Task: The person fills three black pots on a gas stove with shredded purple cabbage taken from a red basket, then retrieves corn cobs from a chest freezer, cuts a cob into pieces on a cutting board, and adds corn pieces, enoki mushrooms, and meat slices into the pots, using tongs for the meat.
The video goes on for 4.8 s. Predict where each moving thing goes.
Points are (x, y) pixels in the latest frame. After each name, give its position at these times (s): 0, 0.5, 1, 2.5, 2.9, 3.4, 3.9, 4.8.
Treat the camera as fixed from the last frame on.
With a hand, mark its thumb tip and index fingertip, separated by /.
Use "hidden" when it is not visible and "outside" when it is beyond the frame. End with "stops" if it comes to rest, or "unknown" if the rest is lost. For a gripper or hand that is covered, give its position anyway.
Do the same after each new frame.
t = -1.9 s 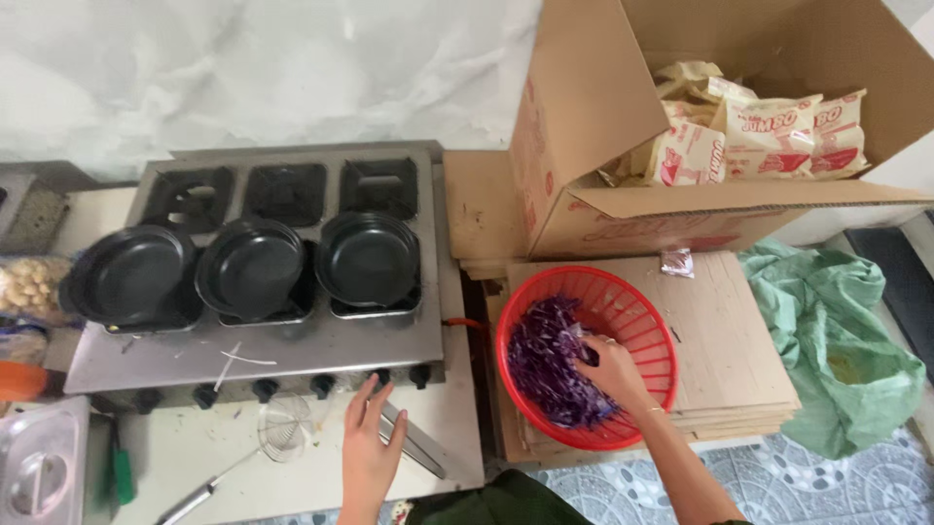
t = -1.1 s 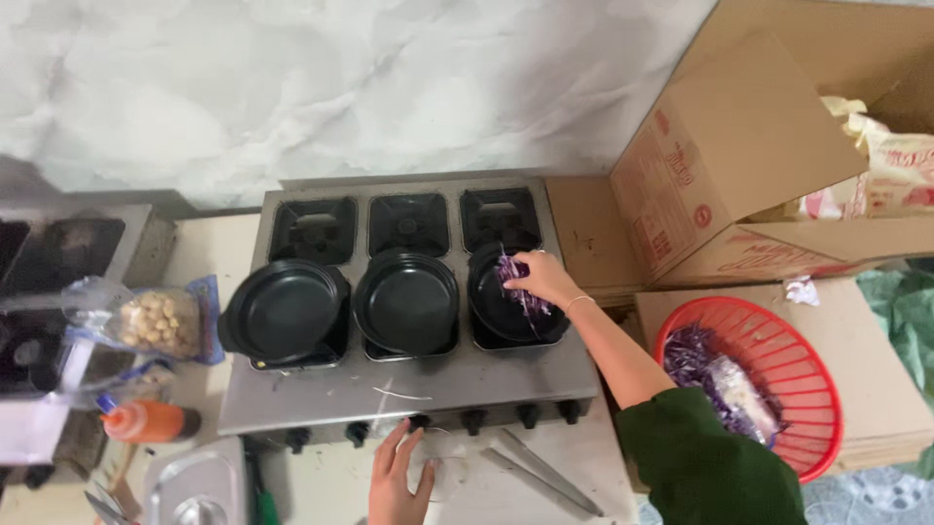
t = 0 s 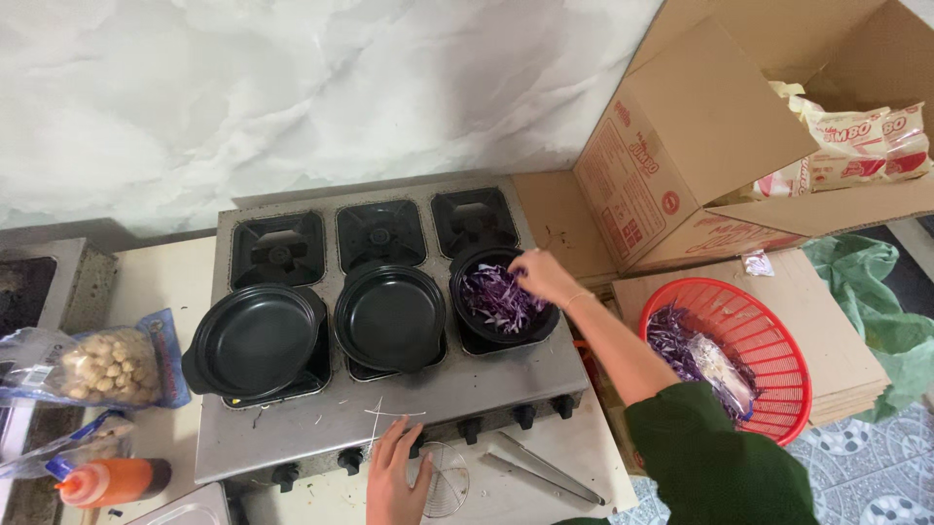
handful of shredded purple cabbage: hidden (494, 270) (420, 257) (385, 321) stops
pinch of purple cabbage shreds: hidden hidden hidden hidden hidden (398, 273) (284, 283) (266, 332)
left hand: (428, 459)/(418, 427) (427, 463)/(417, 431) (414, 464)/(402, 433) (393, 466)/(378, 435) (394, 465)/(380, 434) (390, 466)/(377, 438) (376, 465)/(361, 436) (580, 478)/(582, 441)
right hand: (515, 280)/(508, 270) (506, 285)/(501, 268) (418, 266)/(412, 242) (389, 287)/(381, 281) (394, 290)/(386, 290) (402, 284)/(393, 283) (279, 273)/(268, 264) (720, 389)/(713, 377)

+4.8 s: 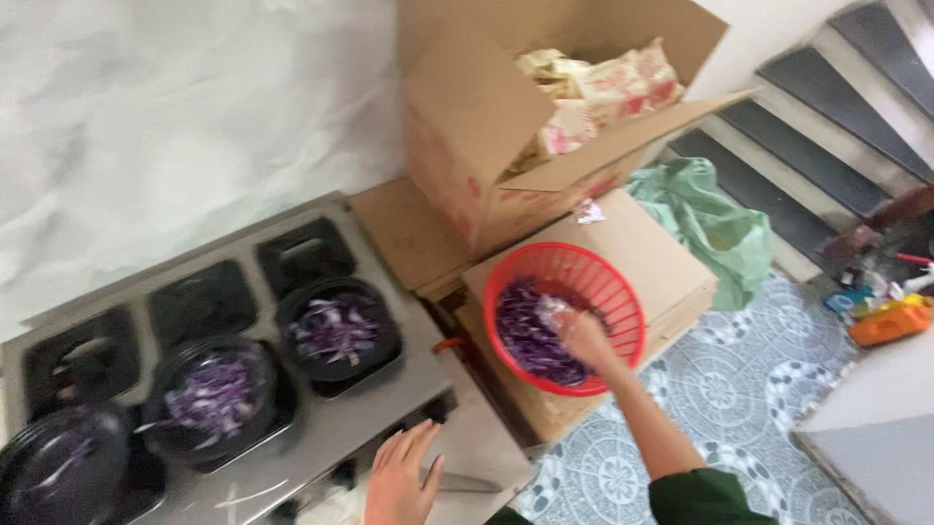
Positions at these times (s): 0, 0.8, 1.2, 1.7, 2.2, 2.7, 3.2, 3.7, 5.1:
handful of shredded purple cabbage: hidden hidden hidden (535, 359) (534, 343) (553, 302) (131, 370) (97, 485) (97, 485)
clear plastic mushroom bag: (553, 311) (553, 311) (574, 328) stops
bunch of white enoki mushrooms: (564, 311) (564, 311) (576, 326) stops
left hand: (439, 465)/(432, 430) (502, 463)/(488, 433) (502, 460)/(487, 429) (515, 450)/(498, 420) (494, 450)/(476, 424) (476, 456)/(459, 428) outside outside (485, 494)/(475, 461)
right hand: (556, 331)/(550, 322) (539, 368)/(528, 329) (557, 362)/(541, 350) (548, 374)/(526, 344) (538, 348)/(526, 331) (543, 308)/(540, 296) (123, 388)/(110, 372) (80, 450)/(96, 438) (532, 359)/(512, 336)

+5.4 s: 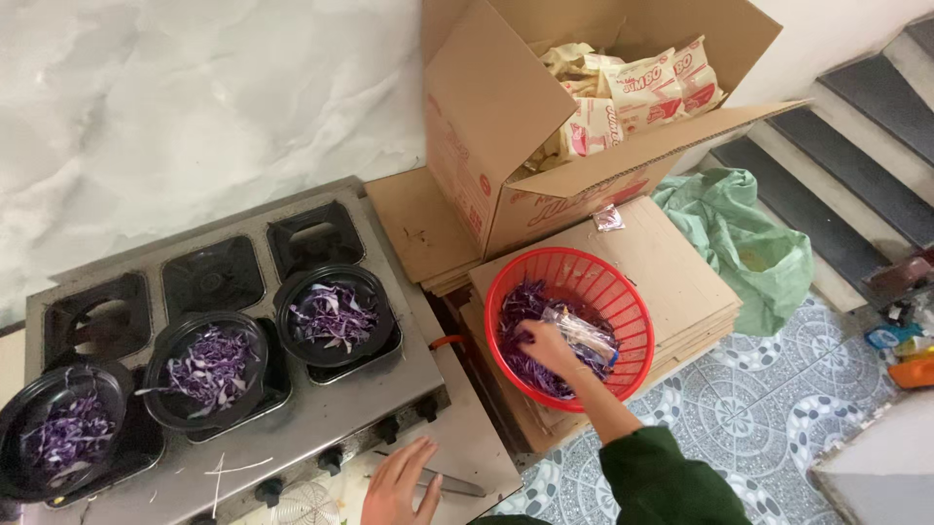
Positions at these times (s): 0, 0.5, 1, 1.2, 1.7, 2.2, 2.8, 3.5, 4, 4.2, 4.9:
small handful of shredded purple cabbage: (521, 335) (474, 279) (101, 367) (96, 413) stops
yellow corn piece: hidden hidden hidden hidden hidden hidden hidden (567, 323) (559, 318) (556, 316) (588, 325)
clear plastic mushroom bag: (581, 334) (581, 334) (581, 334) (581, 334) (581, 334) (581, 334) (581, 334) (581, 356) (574, 344) stops
bunch of white enoki mushrooms: (581, 331) (581, 331) (581, 331) (581, 331) (581, 331) (581, 331) (581, 331) (584, 352) (581, 349) (580, 348) (576, 343)
left hand: (437, 480)/(433, 442) (362, 497)/(352, 462) outside outside outside outside outside/(251, 521) (467, 472)/(473, 445) (473, 465)/(475, 437) (472, 461)/(474, 433) (508, 446)/(510, 419)
right hand: (517, 343)/(514, 330) (462, 288)/(458, 276) (58, 380)/(47, 370) (63, 376)/(55, 373) (106, 410)/(102, 408) (82, 440)/(47, 438) (225, 438)/(236, 432) (579, 378)/(562, 368) (559, 325)/(567, 297) (552, 331)/(549, 303) (584, 335)/(588, 308)

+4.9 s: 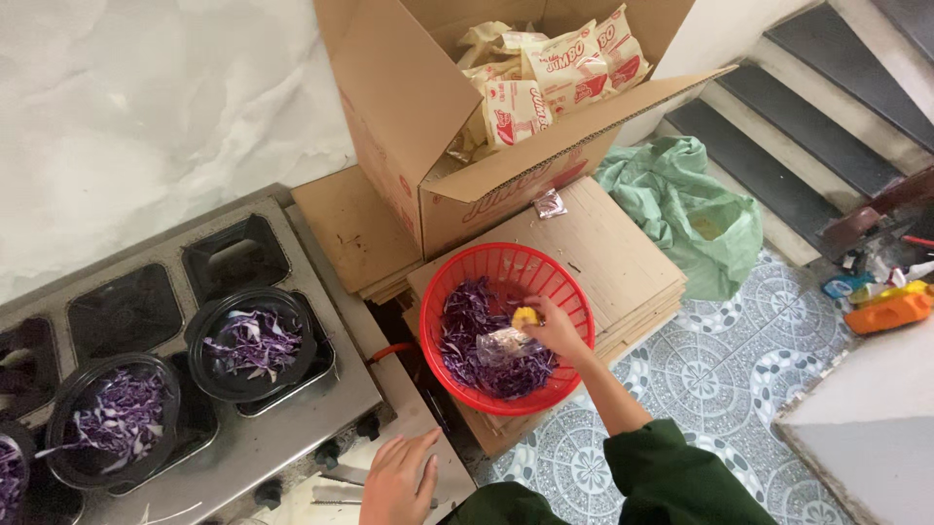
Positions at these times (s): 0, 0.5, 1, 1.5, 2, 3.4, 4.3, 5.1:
yellow corn piece: (524, 316) (515, 321) (421, 331) (248, 358) stops
clear plastic mushroom bag: (504, 346) (504, 346) (504, 346) (504, 346) (504, 346) (489, 319) (530, 298) (529, 309)
bunch of white enoki mushrooms: (506, 340) (506, 340) (506, 340) (506, 340) (506, 340) (477, 321) (497, 326) (464, 342)
left hand: (433, 459)/(435, 430) (430, 458)/(430, 429) (395, 466)/(389, 437) outside/(273, 498) outside/(281, 495) (464, 343)/(481, 335) (465, 343)/(480, 345) (476, 344)/(470, 340)
right hand: (521, 326)/(524, 298) (525, 335)/(522, 312) (424, 330)/(418, 319) (246, 367)/(241, 352) (459, 340)/(457, 331) (526, 327)/(505, 305) (580, 260)/(542, 246) (474, 363)/(461, 328)

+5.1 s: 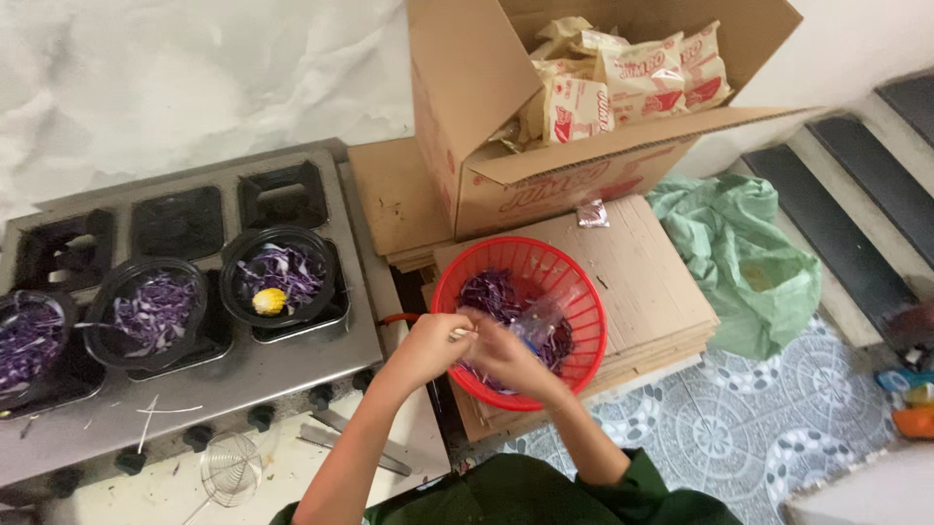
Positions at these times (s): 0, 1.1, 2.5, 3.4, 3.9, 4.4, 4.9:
bunch of white enoki mushrooms: (463, 334) (250, 318) (279, 265) (285, 254) (266, 253) (290, 264) (290, 264)
enoki mushroom root end: hidden hidden (229, 268) (203, 390) (185, 402) (354, 439) (504, 471)
left hand: (472, 338)/(469, 333) (246, 326)/(242, 308) (229, 270)/(246, 269) (188, 395)/(209, 380) (179, 409)/(193, 393) (336, 463)/(334, 415) outside/(514, 506)
right hand: (468, 356)/(464, 320) (260, 321)/(254, 329) (289, 261)/(289, 272) (313, 278)/(308, 271) (286, 279)/(275, 267) (356, 418)/(333, 415) (507, 437)/(501, 448)

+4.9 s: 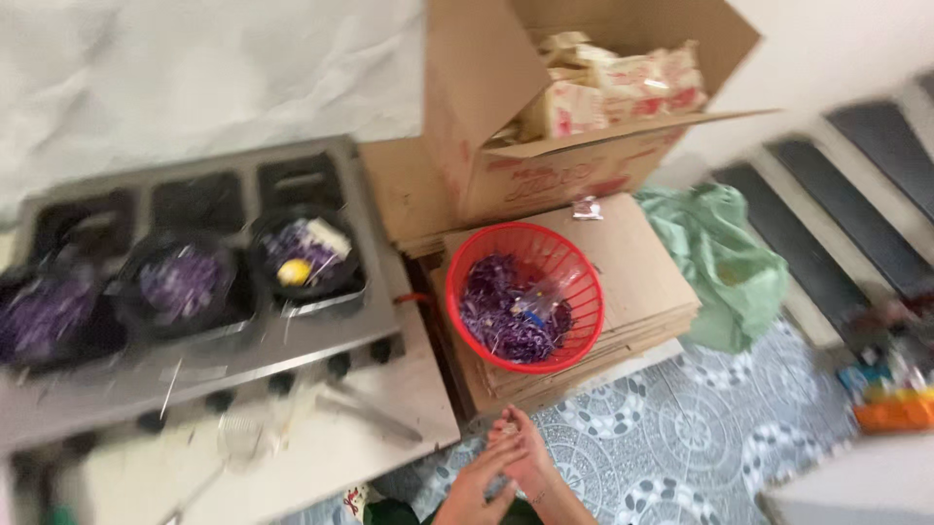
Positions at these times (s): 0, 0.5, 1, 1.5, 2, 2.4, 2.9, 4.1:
enoki mushroom root end: (506, 430) (355, 430) outside outside outside hidden hidden hidden
left hand: (512, 484)/(523, 447) outside outside outside outside unknown
right hand: (509, 401)/(504, 410) (343, 409)/(338, 415) outside outside outside outside unknown

